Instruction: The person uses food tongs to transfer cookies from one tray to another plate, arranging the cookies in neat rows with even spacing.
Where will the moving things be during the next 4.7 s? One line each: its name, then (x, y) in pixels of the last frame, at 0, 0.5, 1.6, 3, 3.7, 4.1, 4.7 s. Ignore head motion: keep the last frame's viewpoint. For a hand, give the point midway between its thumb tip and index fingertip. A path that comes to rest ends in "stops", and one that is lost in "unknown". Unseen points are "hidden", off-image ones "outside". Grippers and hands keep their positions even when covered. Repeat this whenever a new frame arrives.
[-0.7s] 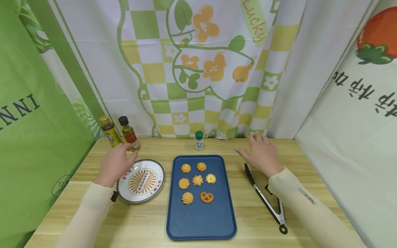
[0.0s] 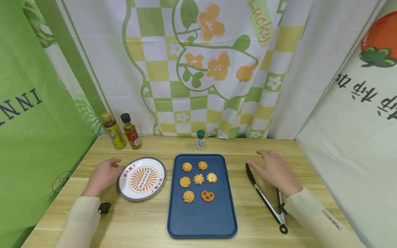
black and steel food tongs: (271, 198) (271, 198) (271, 198) (266, 192) (257, 181) (243, 180) (227, 179)
left hand: (126, 163) (123, 168) (122, 174) stops
right hand: (254, 156) (264, 168) (273, 189) (268, 189) (257, 174) (244, 174) (228, 174)

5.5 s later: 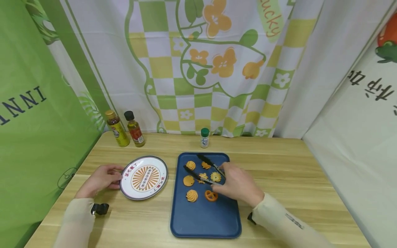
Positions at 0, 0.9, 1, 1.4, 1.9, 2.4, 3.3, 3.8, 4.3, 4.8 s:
black and steel food tongs: (216, 179) (213, 180) (213, 180) (212, 179) (202, 174) (181, 175) (162, 175) (162, 175) (170, 174) (180, 174)
swirl cookie: (190, 165) (190, 165) (190, 166) (189, 166) (177, 163) (155, 164) (138, 168) stops
right hand: (219, 177) (215, 178) (214, 178) (212, 176) (202, 173) (181, 174) (163, 176) (164, 174) (171, 174) (180, 173)

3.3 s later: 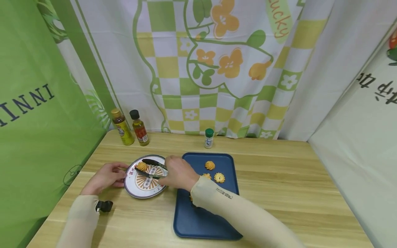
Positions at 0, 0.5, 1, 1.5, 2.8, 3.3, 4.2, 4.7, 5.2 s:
black and steel food tongs: (166, 174) (166, 174) (174, 174) (184, 174) (225, 178) (235, 180) (238, 181) (238, 181) (235, 179)
right hand: (167, 175) (167, 174) (175, 173) (184, 173) (225, 176) (234, 177) (237, 180) (237, 180) (234, 179)

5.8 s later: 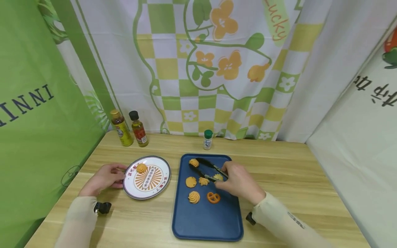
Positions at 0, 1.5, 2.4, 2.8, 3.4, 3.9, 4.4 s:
black and steel food tongs: (221, 178) (182, 176) (177, 176) (181, 176) (193, 182) (212, 189) (220, 193)
swirl cookie: (194, 163) (155, 165) (152, 167) stops
right hand: (221, 178) (182, 176) (177, 176) (181, 177) (193, 182) (210, 187) (219, 192)

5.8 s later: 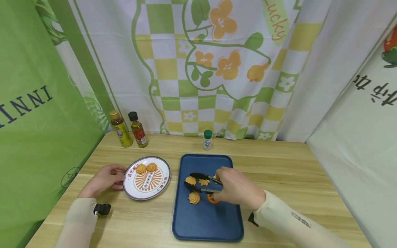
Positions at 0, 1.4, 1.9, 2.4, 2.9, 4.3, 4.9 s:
black and steel food tongs: (216, 188) (218, 187) (222, 189) (205, 182) (174, 181) (158, 184) (163, 182)
flat round cookie: (190, 181) (193, 181) (196, 182) (180, 174) (151, 173) (135, 180) (135, 180)
right hand: (217, 190) (218, 189) (222, 192) (205, 186) (176, 182) (160, 184) (166, 182)

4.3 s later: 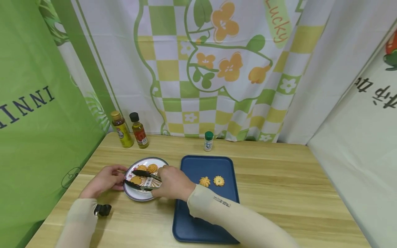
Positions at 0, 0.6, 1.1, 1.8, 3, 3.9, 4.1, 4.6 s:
black and steel food tongs: (158, 185) (164, 183) (177, 182) (206, 188) (234, 196) (233, 194) (232, 193) (224, 186)
star-shaped flower cookie: (205, 181) (205, 181) (205, 181) (205, 181) (205, 181) (203, 182) (201, 181) (193, 174)
right hand: (160, 185) (166, 183) (178, 182) (204, 187) (233, 195) (232, 193) (230, 192) (222, 186)

